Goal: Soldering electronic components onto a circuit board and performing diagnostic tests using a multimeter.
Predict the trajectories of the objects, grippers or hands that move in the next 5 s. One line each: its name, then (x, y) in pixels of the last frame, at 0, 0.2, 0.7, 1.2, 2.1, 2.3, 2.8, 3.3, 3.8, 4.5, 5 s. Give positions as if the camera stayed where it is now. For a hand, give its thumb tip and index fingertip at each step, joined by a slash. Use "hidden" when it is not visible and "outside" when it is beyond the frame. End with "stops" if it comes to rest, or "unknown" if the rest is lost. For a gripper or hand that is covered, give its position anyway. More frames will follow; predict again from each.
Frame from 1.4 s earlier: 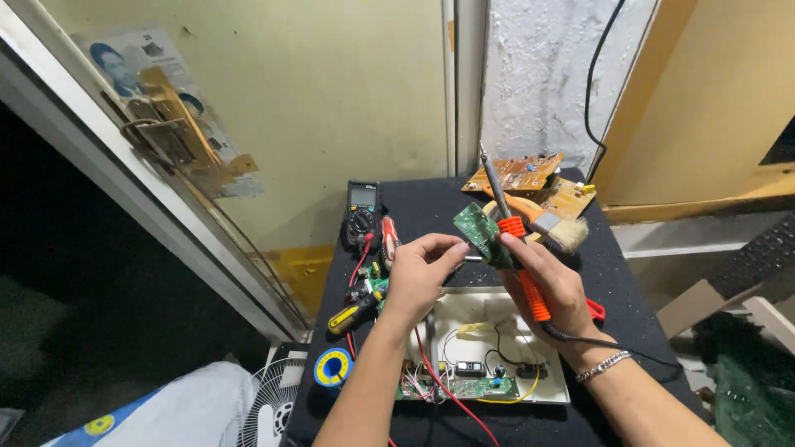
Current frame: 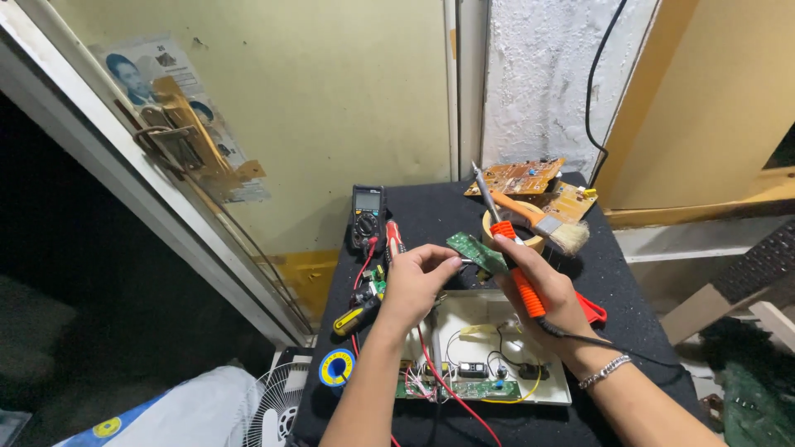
orange soldering iron: (511, 251) (502, 257) (544, 276) (548, 286) stops
small green circuit board: (476, 252) (472, 259) (472, 271) stops
left hand: (461, 261)/(460, 256) (460, 268)/(458, 264) (447, 271)/(449, 271) stops
right hand: (500, 277)/(497, 233) (491, 282)/(485, 242) (532, 267)/(521, 259) (547, 272)/(530, 273) (543, 274)/(526, 276) stops

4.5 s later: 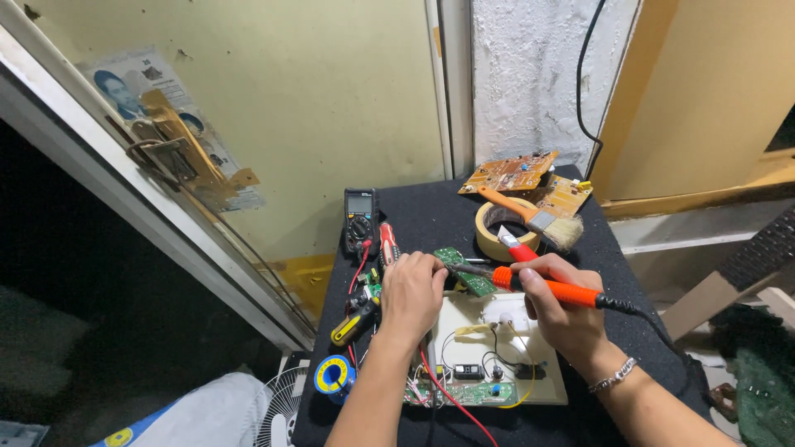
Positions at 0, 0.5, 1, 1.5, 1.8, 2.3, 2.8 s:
orange soldering iron: (530, 283) (530, 284) (529, 285) (529, 285) (527, 286) (541, 279) (638, 257)
thin yellow wire: (514, 339) (514, 339) (513, 339) (511, 340) (511, 341) (511, 337) (490, 348)
left hand: (445, 273)/(439, 275) (444, 272)/(439, 275) (445, 274)/(438, 282) (437, 270)/(433, 282) (437, 273)/(434, 284) (429, 261)/(432, 268) (414, 259)/(414, 262)
right hand: (526, 271)/(511, 273) (525, 271)/(511, 273) (525, 272)/(510, 272) (525, 273)/(510, 272) (524, 275)/(509, 272) (538, 267)/(523, 261) (645, 247)/(629, 242)

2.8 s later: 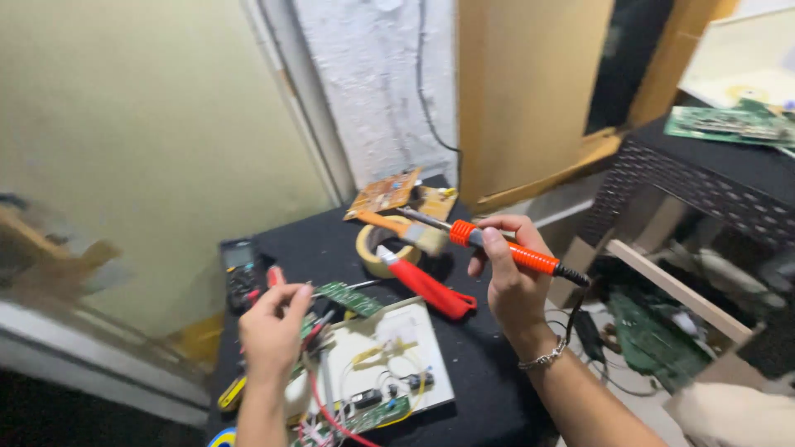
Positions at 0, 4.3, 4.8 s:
orange soldering iron: (489, 242) (510, 295) (487, 303)
right hand: (491, 232)/(481, 230) (506, 293)/(504, 290) (502, 295)/(494, 308)

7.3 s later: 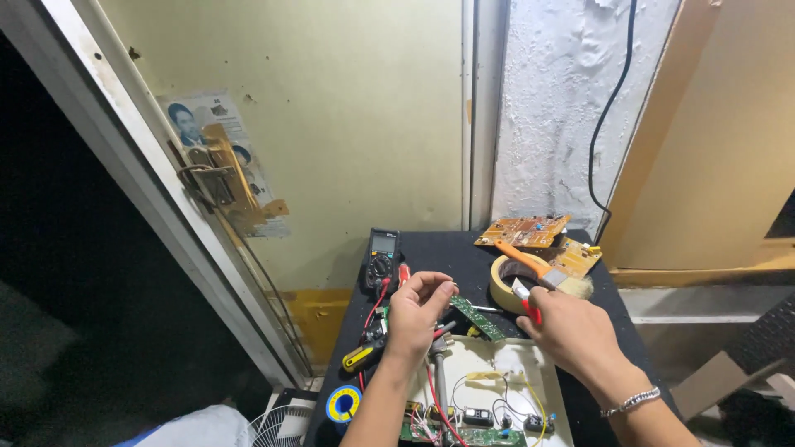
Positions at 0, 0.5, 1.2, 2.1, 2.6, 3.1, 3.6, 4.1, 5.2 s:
red utility knife: (530, 308) (517, 287) (513, 294) (523, 291) (524, 292) (490, 296) (516, 292) (506, 284) (483, 295)
left hand: (451, 285)/(452, 281) (451, 284)/(451, 280) (472, 295)/(479, 295) (486, 312)/(484, 311) (483, 307)/(482, 308) (468, 293)/(468, 293) (470, 294)/(472, 295) (472, 294)/(475, 297) (465, 292)/(472, 302)
right hand: (522, 320)/(544, 314) (513, 301)/(507, 278) (485, 303)/(486, 294) (499, 302)/(501, 296) (496, 298)/(499, 298) (487, 303)/(486, 299) (507, 299)/(509, 287) (499, 294)/(498, 285) (489, 302)/(487, 303)

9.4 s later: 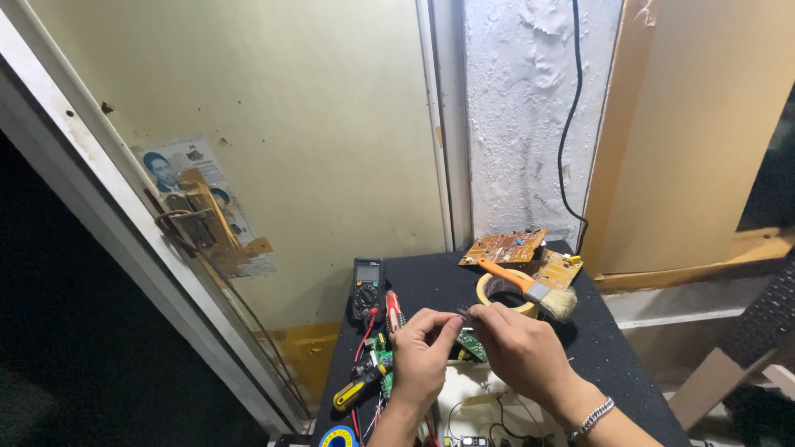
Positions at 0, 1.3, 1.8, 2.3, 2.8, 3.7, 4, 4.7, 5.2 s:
red utility knife: (471, 314) (516, 336) (516, 336) (515, 338) (515, 340) (517, 338) (516, 336) (513, 337) (490, 303)
right hand: (475, 325)/(473, 318) (478, 322)/(473, 309) (478, 320)/(475, 308) (477, 322)/(474, 310) (478, 323)/(474, 312) (477, 323)/(475, 310) (477, 319)/(475, 308) (475, 317)/(471, 312) (488, 314)/(486, 296)

